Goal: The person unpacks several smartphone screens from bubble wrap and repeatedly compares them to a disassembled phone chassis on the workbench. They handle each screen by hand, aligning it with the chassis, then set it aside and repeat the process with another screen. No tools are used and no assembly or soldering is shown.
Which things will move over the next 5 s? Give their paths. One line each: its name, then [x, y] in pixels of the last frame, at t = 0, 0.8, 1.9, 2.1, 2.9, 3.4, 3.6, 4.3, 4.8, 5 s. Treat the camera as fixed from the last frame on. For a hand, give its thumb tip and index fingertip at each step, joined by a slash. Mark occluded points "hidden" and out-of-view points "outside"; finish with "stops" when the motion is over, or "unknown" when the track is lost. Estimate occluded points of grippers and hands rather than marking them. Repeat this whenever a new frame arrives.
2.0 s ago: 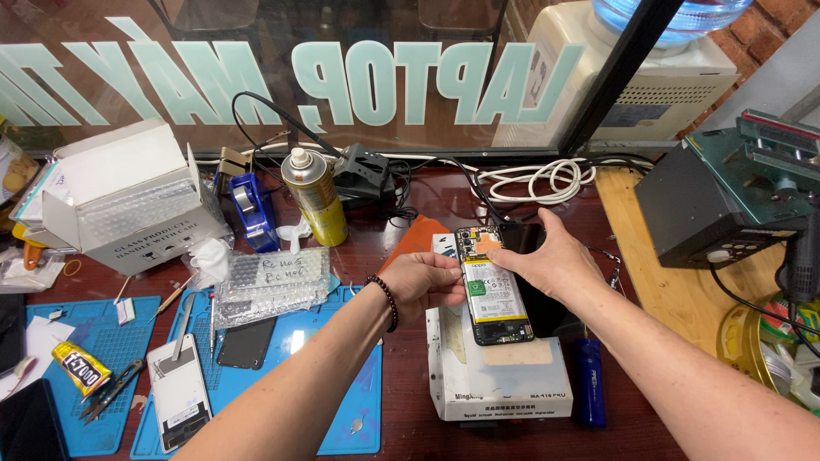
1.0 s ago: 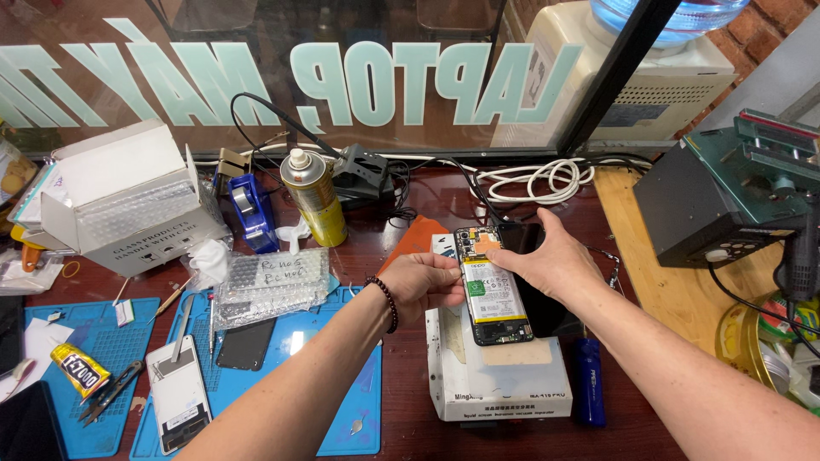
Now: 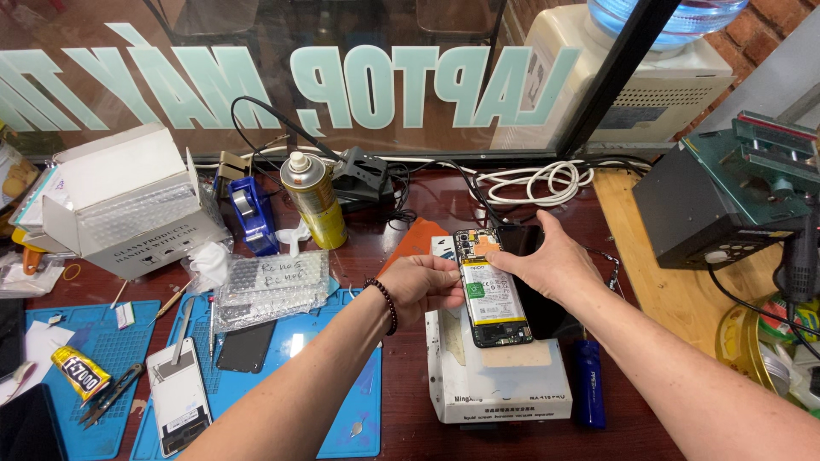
opened phone chassis with exposed battery: [492, 288] [492, 288] [478, 281] [476, 281] [462, 276] stops
black smartphone screen: [539, 288] [539, 288] [525, 273] [522, 273] [510, 268] stops
left hand: [456, 271]/[461, 273] [455, 271]/[461, 274] [475, 277]/[447, 272] [471, 276]/[444, 272] [462, 270]/[442, 271] stops
right hand: [490, 263]/[545, 215] [490, 263]/[544, 214] [541, 245]/[532, 247] [540, 247]/[529, 249] [522, 255]/[511, 246] stops

